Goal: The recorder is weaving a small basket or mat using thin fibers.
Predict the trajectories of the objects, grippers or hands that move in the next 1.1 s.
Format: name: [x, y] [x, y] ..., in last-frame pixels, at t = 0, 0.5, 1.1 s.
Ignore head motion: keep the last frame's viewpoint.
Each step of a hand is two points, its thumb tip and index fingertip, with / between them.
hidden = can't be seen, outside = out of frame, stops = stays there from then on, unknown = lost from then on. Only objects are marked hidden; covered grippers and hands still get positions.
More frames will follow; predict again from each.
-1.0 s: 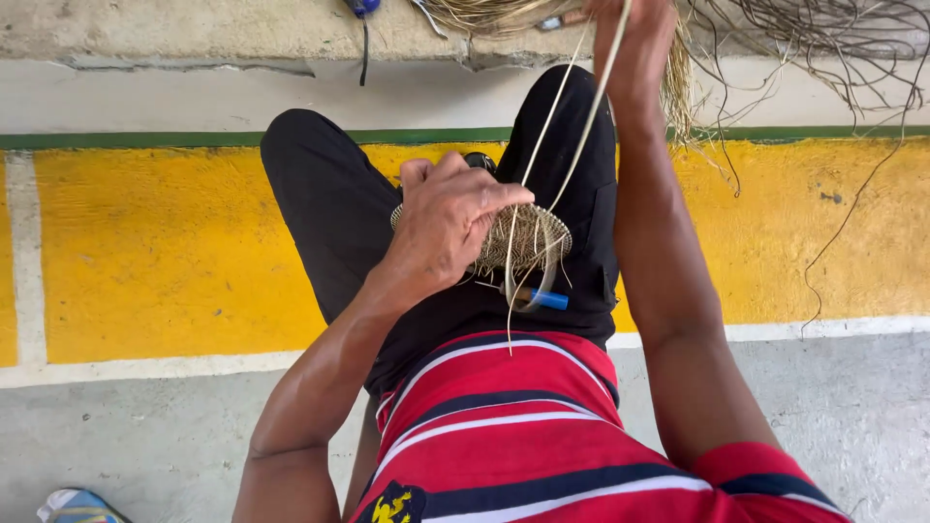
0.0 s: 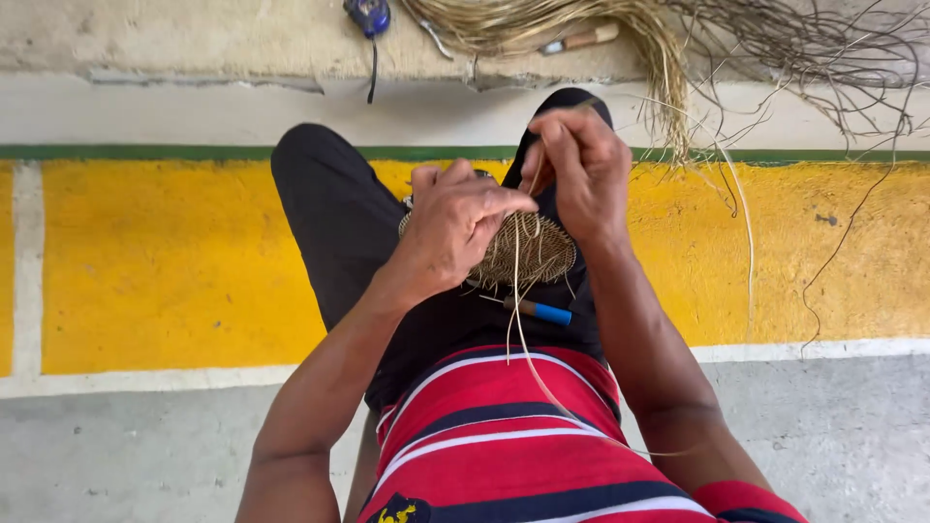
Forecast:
long pale weaving fiber: [535, 375] [497, 374] [492, 364]
right hand: [562, 116]/[539, 121] [635, 72]/[606, 52] [520, 214]/[512, 207]

